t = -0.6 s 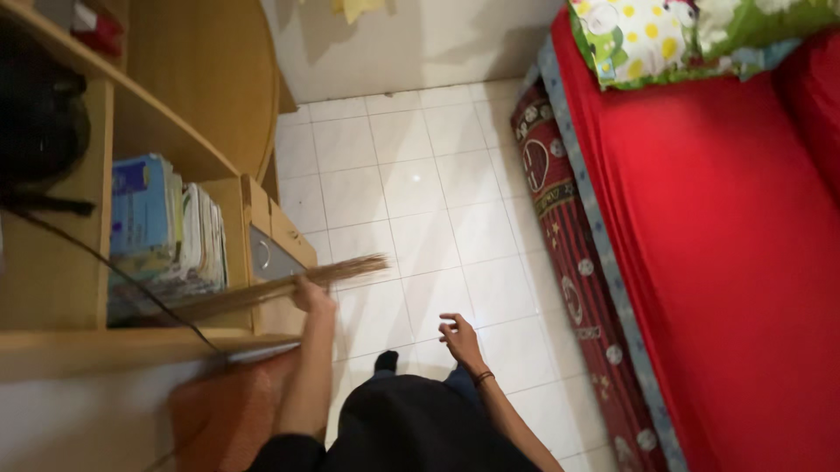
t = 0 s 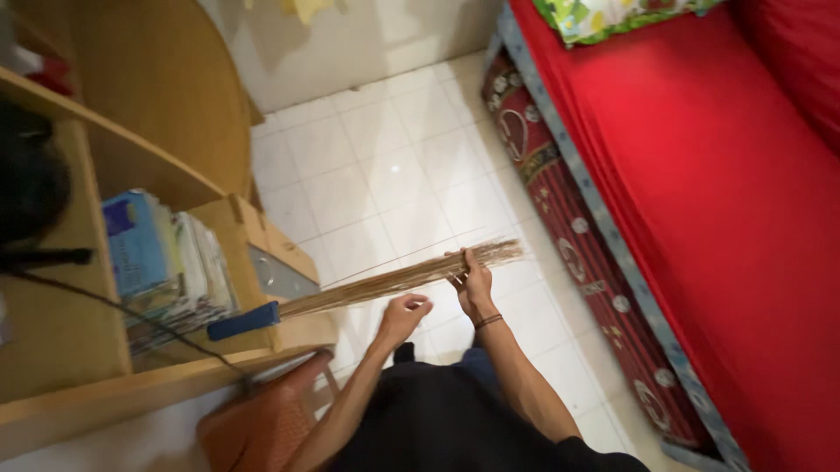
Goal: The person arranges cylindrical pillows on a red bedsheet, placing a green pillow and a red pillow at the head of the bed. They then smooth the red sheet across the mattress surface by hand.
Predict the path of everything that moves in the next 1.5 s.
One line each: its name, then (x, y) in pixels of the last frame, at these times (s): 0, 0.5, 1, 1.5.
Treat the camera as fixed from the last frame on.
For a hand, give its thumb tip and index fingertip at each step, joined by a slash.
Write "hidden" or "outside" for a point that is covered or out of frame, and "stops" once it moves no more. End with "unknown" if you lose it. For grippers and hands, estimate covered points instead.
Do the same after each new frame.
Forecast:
stick broom with blue handle: (367, 287) (513, 281) (605, 246) (608, 279)
left hand: (427, 301)/(426, 294) (471, 303)/(462, 291) (592, 312)/(588, 314) (597, 321)/(584, 315)
right hand: (470, 249)/(462, 249) (607, 253)/(593, 248) (534, 357)/(551, 346) (585, 371)/(589, 371)

